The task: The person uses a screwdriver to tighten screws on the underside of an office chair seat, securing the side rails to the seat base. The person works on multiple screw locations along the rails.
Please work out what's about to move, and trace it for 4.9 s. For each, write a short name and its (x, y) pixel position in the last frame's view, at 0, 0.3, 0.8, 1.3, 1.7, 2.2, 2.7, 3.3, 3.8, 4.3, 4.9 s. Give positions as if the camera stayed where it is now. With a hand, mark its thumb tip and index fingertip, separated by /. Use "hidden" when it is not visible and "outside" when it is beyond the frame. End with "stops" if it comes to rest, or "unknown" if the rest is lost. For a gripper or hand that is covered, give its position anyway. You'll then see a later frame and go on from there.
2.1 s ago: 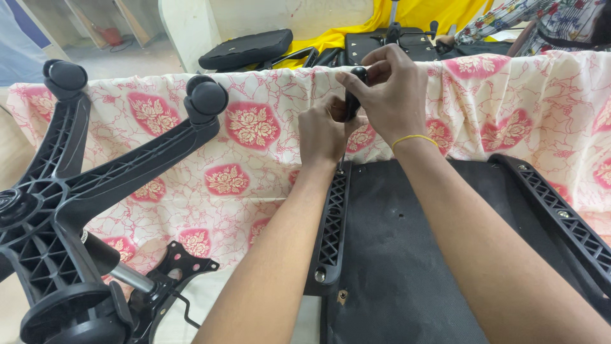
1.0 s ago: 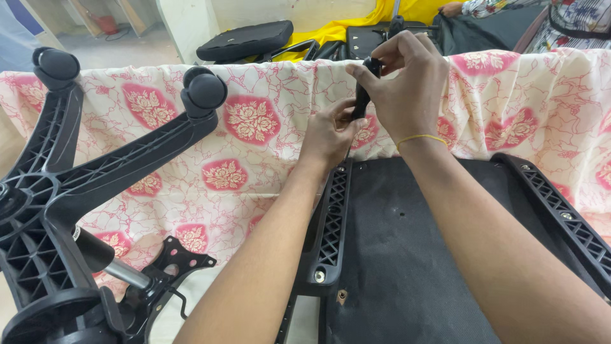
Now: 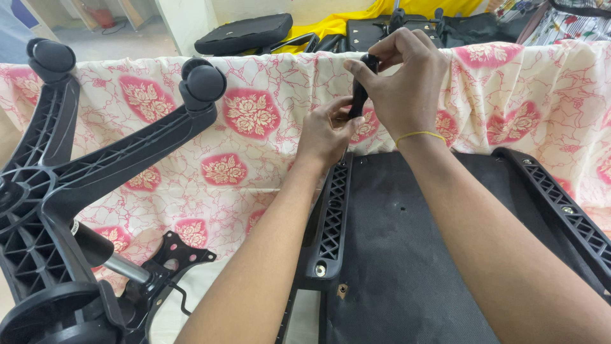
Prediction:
black-handled screwdriver: (356, 108) (355, 109) (354, 109) (347, 105) (347, 103) (351, 102) (346, 99) (349, 100) (350, 101) (349, 108) (344, 109)
left hand: (361, 120)/(357, 100) (359, 119)/(355, 98) (360, 119)/(356, 101) (356, 99)/(353, 88) (362, 102)/(341, 89) (358, 102)/(349, 87) (354, 101)/(348, 82) (359, 106)/(350, 87) (357, 104)/(355, 81) (354, 110)/(353, 88) (351, 114)/(343, 105)
right hand: (347, 64)/(377, 59) (346, 64)/(374, 58) (346, 63)/(373, 58) (347, 68)/(350, 51) (343, 61)/(347, 46) (348, 55)/(350, 39) (349, 57)/(343, 44) (348, 59)/(346, 44) (357, 61)/(352, 48) (353, 64)/(359, 45) (337, 67)/(340, 46)

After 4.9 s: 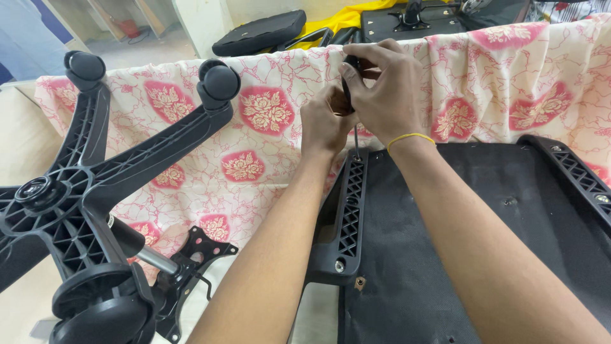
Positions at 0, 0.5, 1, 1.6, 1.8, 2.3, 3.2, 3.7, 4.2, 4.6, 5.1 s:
black-handled screwdriver: (352, 105) (350, 102) (361, 112) (360, 109) (366, 110) (378, 117) (377, 171) (412, 199) (416, 199) (414, 197) (393, 210)
black lattice armrest rail: (350, 210) (350, 210) (350, 210) (350, 210) (350, 210) (341, 228) (342, 306) (342, 311) (339, 313) (346, 328) (338, 327)
left hand: (360, 110)/(352, 101) (353, 104)/(352, 87) (369, 109)/(358, 104) (372, 114)/(356, 105) (373, 135)/(342, 120) (359, 214)/(345, 214) (354, 281)/(337, 267) (343, 256)/(320, 243) (328, 222)/(328, 222) (327, 234)/(332, 243) (320, 245)/(327, 243)
right hand: (343, 64)/(344, 44) (344, 59)/(343, 44) (361, 76)/(363, 58) (356, 72)/(356, 50) (367, 71)/(372, 47) (397, 78)/(401, 61) (402, 118)/(404, 102) (458, 146)/(458, 135) (462, 144)/(458, 137) (450, 144)/(453, 135) (418, 157)/(424, 144)

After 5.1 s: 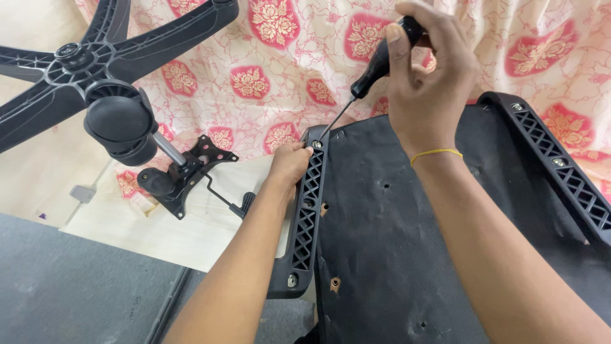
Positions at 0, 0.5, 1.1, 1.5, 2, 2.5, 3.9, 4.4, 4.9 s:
black-handled screwdriver: (361, 88) (355, 83) (348, 77) (338, 71) (341, 71) (339, 66) (343, 70) (337, 64) (345, 67)
black lattice armrest rail: (307, 207) (314, 198) (314, 195) stops
left hand: (313, 149)/(321, 150) (320, 149)/(323, 127) (319, 148)/(325, 125) (321, 144)/(308, 115) (321, 143)/(312, 119) (321, 146)/(324, 121) (323, 144)/(323, 126) (323, 145)/(317, 120) (321, 145)/(311, 124)
right hand: (393, 31)/(401, 16) (378, 34)/(377, 13) (357, 24)/(365, 2) (336, 15)/outside (343, 20)/outside (342, 15)/outside (344, 19)/outside (331, 17)/outside (352, 21)/outside

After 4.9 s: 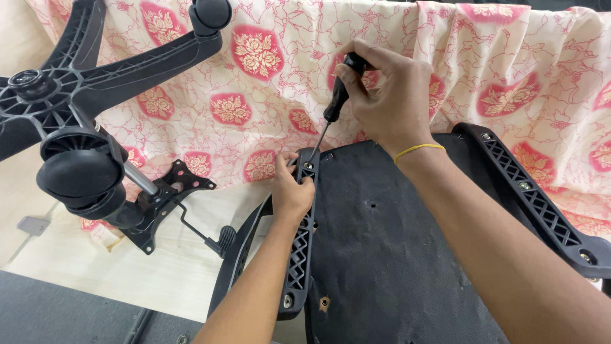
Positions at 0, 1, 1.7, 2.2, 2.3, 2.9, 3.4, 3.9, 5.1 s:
black-handled screwdriver: (332, 112) (312, 89) (286, 81) (295, 79) (299, 80) (283, 82) (377, 164) (346, 199) (340, 200)
black lattice armrest rail: (301, 229) (304, 223) (305, 212) (308, 210) (308, 210) (309, 206) (304, 210) (301, 214) (295, 217)
left hand: (304, 178)/(294, 157) (310, 171)/(313, 167) (307, 164)/(312, 158) (309, 162)/(313, 156) (308, 162)/(313, 155) (310, 160)/(314, 155) (308, 161)/(312, 153) (305, 159)/(312, 150) (292, 129)/(301, 142)
right hand: (340, 71)/(340, 51) (310, 44)/(320, 15) (281, 38)/(280, 2) (291, 39)/(294, 7) (293, 40)/(300, 7) (286, 52)/(268, 22) (374, 88)/(366, 86) (317, 133)/(317, 150) (309, 125)/(314, 156)

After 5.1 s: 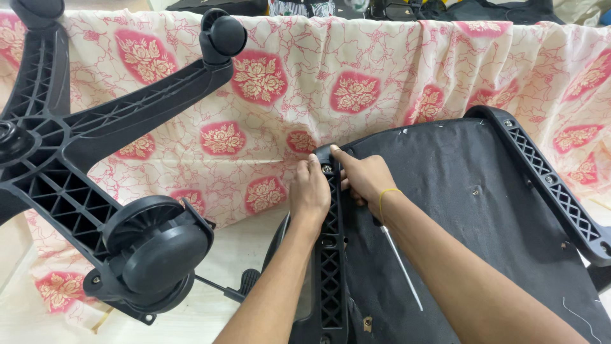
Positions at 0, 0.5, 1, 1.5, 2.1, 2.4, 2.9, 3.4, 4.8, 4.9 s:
black-handled screwdriver: (379, 222) (388, 221) (399, 246) (403, 265) (377, 165) (365, 147) (353, 138) (330, 140) (346, 141) (345, 140)
black lattice armrest rail: (329, 247) (337, 245) (328, 218) (322, 238) (320, 252) stops
left hand: (312, 155)/(315, 166) (323, 162)/(314, 169) (316, 157)/(332, 180) (321, 165)/(322, 177) (313, 190)/(305, 192) stops
right hand: (334, 149)/(340, 181) (342, 154)/(345, 183) (349, 182)/(349, 198) (353, 193)/(351, 212) (385, 104)/(403, 85) (376, 87)/(406, 59) (355, 87)/(400, 65) (324, 73)/(346, 35) (366, 71)/(376, 35) (365, 72)/(374, 37)

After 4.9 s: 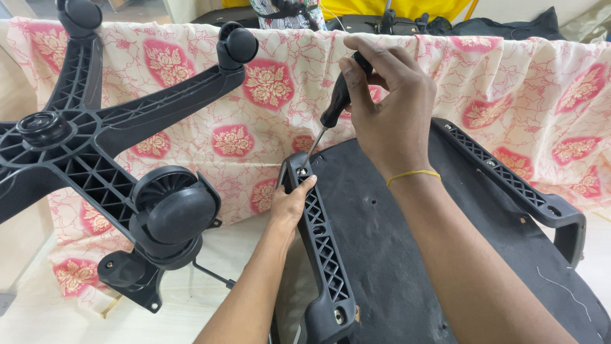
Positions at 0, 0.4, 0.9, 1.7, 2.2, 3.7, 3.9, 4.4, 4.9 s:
right hand: (342, 62)/(347, 38) (341, 61)/(346, 36) (319, 56)/(330, 32) (334, 57)/(329, 39) (334, 59)/(329, 38) (325, 60)/(322, 40) (337, 55)/(327, 34) (323, 58)/(319, 36) (321, 62)/(321, 30)

